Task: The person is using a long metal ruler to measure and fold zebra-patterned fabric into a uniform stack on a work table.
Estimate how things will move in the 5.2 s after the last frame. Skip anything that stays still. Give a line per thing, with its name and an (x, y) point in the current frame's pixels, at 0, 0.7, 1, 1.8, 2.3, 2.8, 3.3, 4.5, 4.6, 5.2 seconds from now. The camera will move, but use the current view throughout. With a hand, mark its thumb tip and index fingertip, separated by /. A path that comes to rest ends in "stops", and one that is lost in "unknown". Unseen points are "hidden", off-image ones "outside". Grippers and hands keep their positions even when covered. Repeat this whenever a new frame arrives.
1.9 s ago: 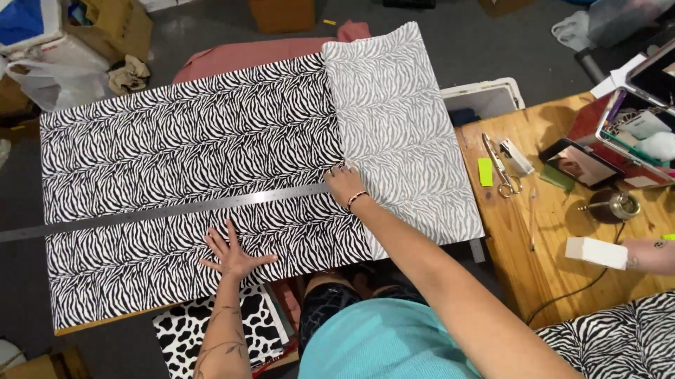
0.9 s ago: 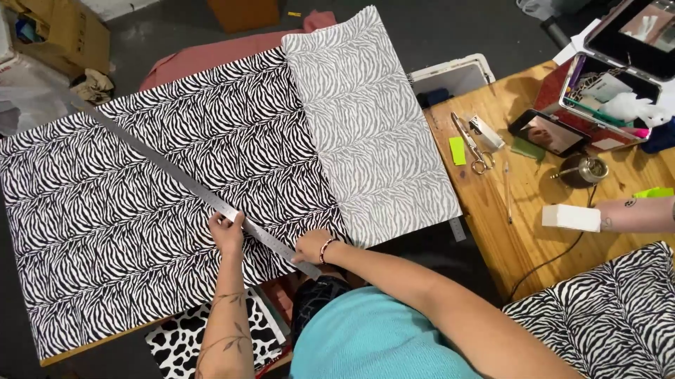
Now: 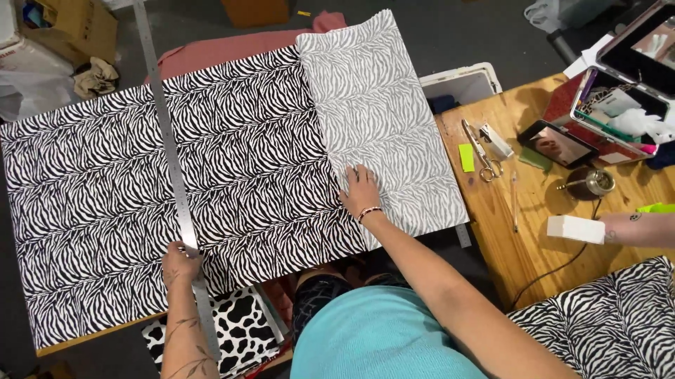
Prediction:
long metal ruler: (176, 179) (167, 173) (114, 191) stops
large zebra-patterned fabric: (237, 184) (236, 181) (238, 180) (218, 185) (209, 185) (208, 184) (249, 178) (232, 179) (230, 180) (242, 181)
left hand: (198, 255)/(182, 244) (180, 257)/(161, 259) (234, 221)/(192, 215) (181, 240)/(137, 242) (166, 247)/(120, 248) (167, 245)/(128, 241) (324, 176)/(309, 176) (133, 226)/(132, 234) (131, 226)/(128, 232) (152, 223)/(142, 233)
right hand: (341, 191)/(349, 168) (342, 191)/(347, 169) (342, 190)/(347, 168) (305, 195)/(305, 181) (279, 202)/(291, 188) (324, 185)/(321, 168) (442, 149)/(445, 129) (390, 166)/(406, 161) (385, 166)/(402, 159) (430, 151)/(435, 153)

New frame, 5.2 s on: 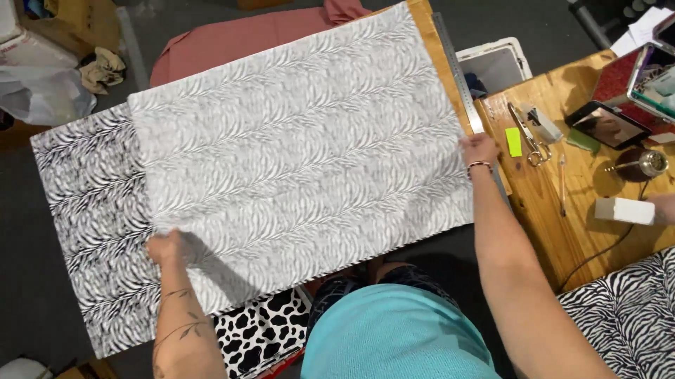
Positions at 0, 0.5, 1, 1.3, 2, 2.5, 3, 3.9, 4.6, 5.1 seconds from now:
long metal ruler: (133, 58) (133, 58) (133, 58) (143, 67) (53, 228) (175, 133) (250, 164) (299, 204) (303, 207) (298, 210)
large zebra-patterned fabric: (264, 179) (272, 179) (270, 173) (279, 171) stops
left hand: (176, 228)/(166, 237) (200, 221)/(192, 227) (213, 226)/(195, 229) (199, 221)/(186, 229) (71, 208)/(61, 220) (160, 107)/(167, 121) (217, 145)/(204, 154) (273, 209)/(278, 216) (275, 232)/(243, 217) (280, 237)/(256, 217)
right hand: (460, 140)/(466, 141) (491, 140)/(488, 135) (419, 156)/(420, 149) (377, 180)/(379, 169) (374, 187)/(375, 170) (252, 227)/(260, 194) (386, 181)/(376, 165) (413, 174)/(438, 153) (417, 172)/(452, 153) (414, 174)/(452, 154)

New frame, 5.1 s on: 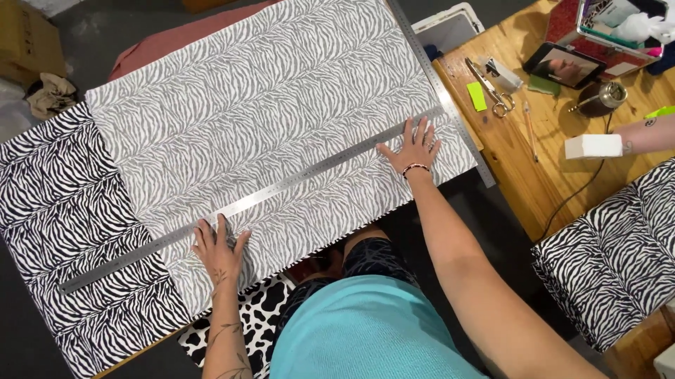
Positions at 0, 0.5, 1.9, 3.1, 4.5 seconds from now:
long metal ruler: (258, 196) (275, 189) (272, 194) stops
large zebra-patterned fabric: (243, 168) (243, 168) (247, 159) (245, 162) (258, 156)
left hand: (248, 230)/(219, 213) (247, 231)/(220, 215) (180, 283)/(180, 288) (176, 277)/(176, 278) (165, 269)/(161, 277)
right hand: (376, 143)/(411, 118) (370, 148)/(410, 120) (397, 161)/(427, 142) (461, 125)/(478, 121) (449, 111)/(452, 114)

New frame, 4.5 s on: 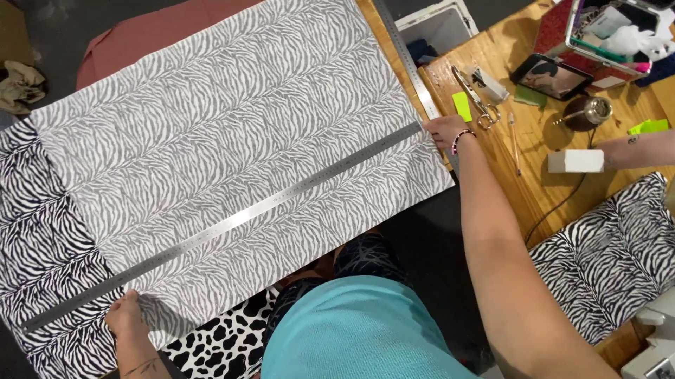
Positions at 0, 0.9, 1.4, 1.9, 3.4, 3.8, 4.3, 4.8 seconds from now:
long metal ruler: (237, 219) (237, 219) (237, 219) (237, 219) (232, 222) (250, 210) (228, 224) (230, 221)
large zebra-patterned fabric: (221, 174) (246, 167) (243, 173) (229, 182) (208, 182) stops
left hand: (133, 292)/(128, 300) (143, 276)/(138, 278) (139, 283)/(132, 290) (167, 274)/(144, 272) (197, 257)/(175, 251) (199, 258)/(181, 252) (188, 264)/(171, 253) (193, 260)/(156, 260)

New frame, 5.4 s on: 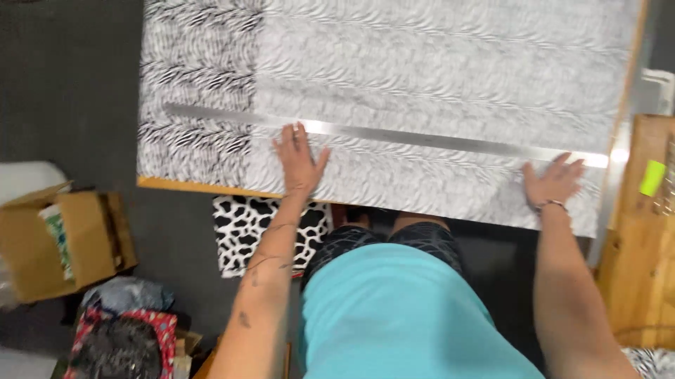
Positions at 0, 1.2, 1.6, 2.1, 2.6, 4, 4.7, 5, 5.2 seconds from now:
long metal ruler: (382, 136) (383, 137) (383, 137) (383, 137) (383, 137) (371, 134) (388, 130) (423, 131) (438, 132)
left hand: (329, 149)/(300, 122) (401, 211)/(414, 176) (358, 193)/(352, 161) (313, 178)/(294, 150) (316, 157)/(297, 136) (322, 144)/(297, 124) (324, 146)/(308, 125) (340, 138)/(309, 117) (342, 138)/(308, 121)
right hand: (527, 162)/(571, 154) (540, 220)/(545, 230) (571, 239)/(568, 237) (593, 225)/(603, 233) (497, 173)/(523, 160) (480, 164)/(507, 147) (544, 168)/(576, 156) (550, 164)/(578, 157) (557, 164)/(587, 155)

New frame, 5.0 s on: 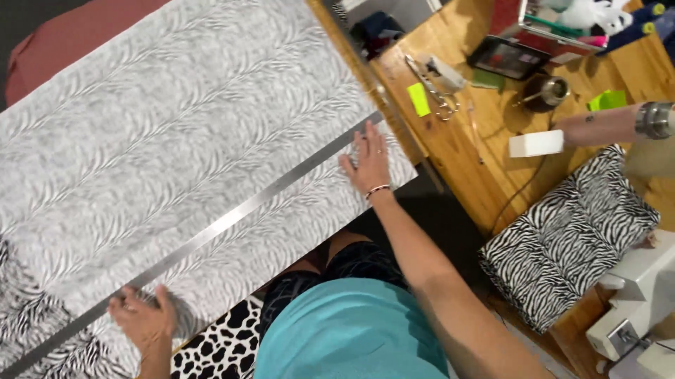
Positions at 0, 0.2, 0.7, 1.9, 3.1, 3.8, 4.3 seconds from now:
long metal ruler: (211, 232) (225, 219) (239, 212) (164, 251) (77, 313) stops
large zebra-patterned fabric: (190, 179) (190, 179) (190, 179) (176, 191) (161, 179) (166, 175) (149, 185)
left hand: (159, 287)/(121, 289) (163, 281)/(127, 289) (166, 281)/(124, 290) (125, 314)/(103, 327) (97, 331)/(97, 337) (104, 322)/(109, 327) (107, 345)/(89, 344)
right hand: (342, 155)/(358, 130) (345, 153)/(360, 127) (347, 151)/(362, 126) (273, 184)/(275, 162) (82, 283)/(62, 286) (92, 277)/(84, 269) (75, 283)/(71, 279)

